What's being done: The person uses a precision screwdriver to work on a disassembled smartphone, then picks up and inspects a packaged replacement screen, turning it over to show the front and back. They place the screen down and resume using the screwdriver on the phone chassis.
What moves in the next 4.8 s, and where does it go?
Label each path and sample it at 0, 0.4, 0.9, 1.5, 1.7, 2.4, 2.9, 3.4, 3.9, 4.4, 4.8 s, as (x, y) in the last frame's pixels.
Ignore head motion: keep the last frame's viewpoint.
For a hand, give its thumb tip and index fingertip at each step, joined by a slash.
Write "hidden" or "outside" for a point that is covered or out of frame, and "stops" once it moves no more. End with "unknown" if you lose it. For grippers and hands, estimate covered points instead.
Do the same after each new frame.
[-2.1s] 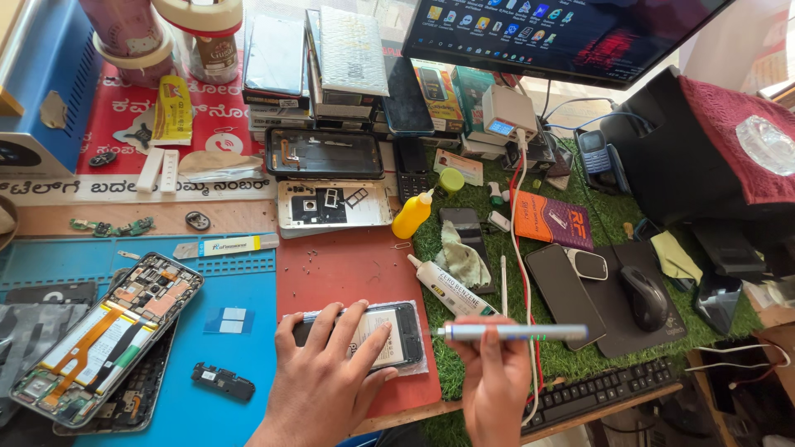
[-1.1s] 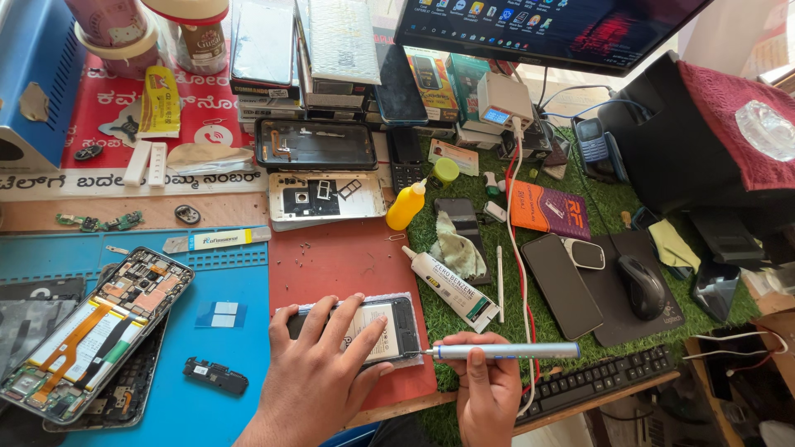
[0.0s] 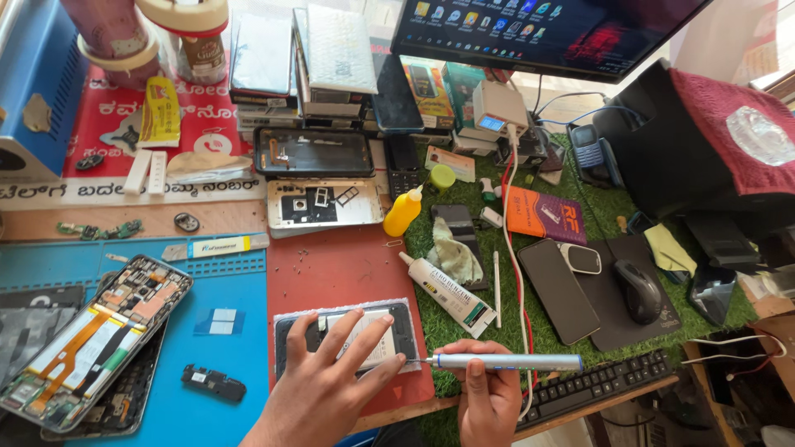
silver electric precision screwdriver: (506, 361) (510, 359) (675, 273) (657, 290) (656, 289) (654, 288) (652, 287) (651, 287) (642, 280) stops
black computer mouse: (637, 292) (637, 292) (644, 287) (635, 284) (638, 284) (638, 282) (637, 282) (637, 282) (639, 276) stops
left hand: (379, 382)/(396, 363) (378, 379)/(393, 361) (374, 379)/(394, 359) (374, 378)/(393, 359) (374, 377)/(394, 360) (374, 377)/(393, 360) (375, 377)/(394, 360) (379, 381)/(394, 359) (392, 395)/(400, 361) stops
right hand: (477, 360)/(474, 348) (485, 356)/(480, 341) (632, 274)/(663, 289) (629, 290)/(645, 280) (631, 290)/(646, 281) (635, 290)/(644, 287) (632, 290)/(643, 285) (629, 294)/(645, 278) (631, 286)/(640, 282) (630, 285)/(641, 271) (632, 285)/(641, 278)

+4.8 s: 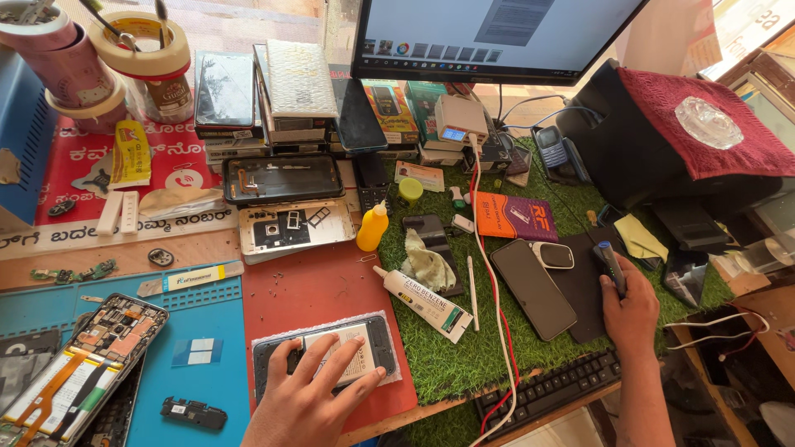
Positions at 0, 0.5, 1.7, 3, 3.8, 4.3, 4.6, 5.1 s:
silver electric precision screwdriver: (614, 269) (615, 268) (613, 272) (706, 334) (506, 367) (503, 346) (476, 327) (478, 342)
left hand: (368, 408)/(376, 374) (366, 406)/(376, 374) (365, 403)/(375, 374) (360, 394)/(374, 375) (362, 395)/(377, 374) (361, 400)/(375, 372) (354, 399)/(373, 370) (360, 393)/(367, 358)
right hand: (605, 276)/(613, 269) (609, 276)/(616, 279) (607, 279)/(617, 290) (691, 320)/(658, 327) (466, 361)/(471, 339) (470, 351)/(462, 322) (448, 336)/(438, 313) (445, 348)/(440, 323)

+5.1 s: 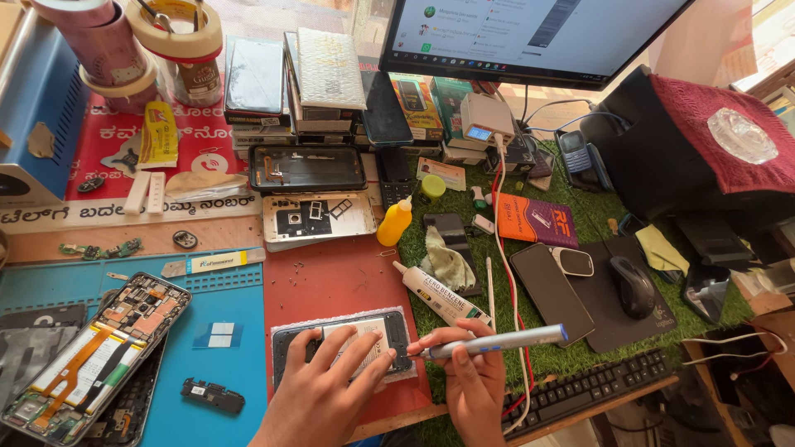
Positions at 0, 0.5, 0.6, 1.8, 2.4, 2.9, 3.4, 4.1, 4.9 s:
silver electric precision screwdriver: (497, 343) (510, 343) (511, 342) (644, 267) (557, 399) (497, 389) (495, 369) (500, 376) (500, 375)
left hand: (376, 385)/(385, 352) (386, 364)/(396, 352) (392, 365)/(399, 350) (391, 365)/(398, 349) (423, 384)/(427, 377) (380, 378)/(385, 373) (372, 371)/(380, 365) (378, 373)/(387, 366) (385, 376)/(386, 363)
right hand: (464, 347)/(459, 322) (483, 342)/(477, 318) (488, 342)/(479, 321) (621, 287)/(642, 291) (550, 394)/(520, 379) (463, 385)/(465, 349) (474, 362)/(462, 340) (470, 367)/(471, 339) (469, 367)/(490, 326)

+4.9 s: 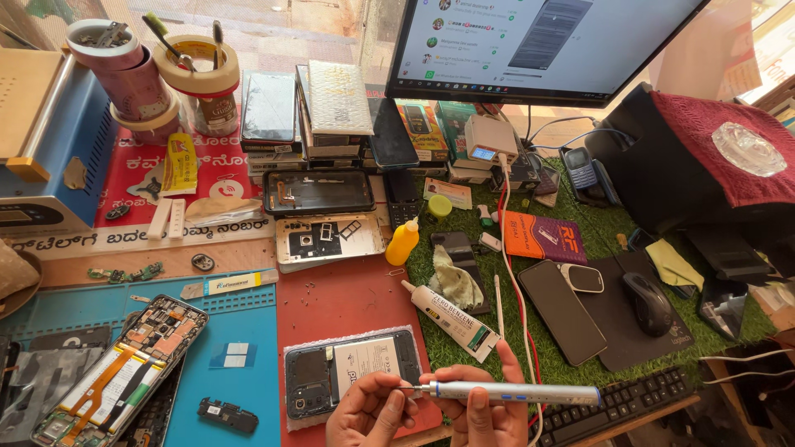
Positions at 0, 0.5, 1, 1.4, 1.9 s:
silver electric precision screwdriver: (512, 392) (544, 375) (520, 370) (503, 368) (490, 369)
left hand: (396, 394)/(397, 381) (405, 410)/(384, 373) (395, 402)/(378, 337) (397, 399)/(373, 343) (393, 396)/(379, 340)
right hand: (479, 384)/(500, 342) (497, 365)/(542, 324) (475, 368)/(517, 322) (462, 370)/(496, 322) (452, 374)/(485, 324)

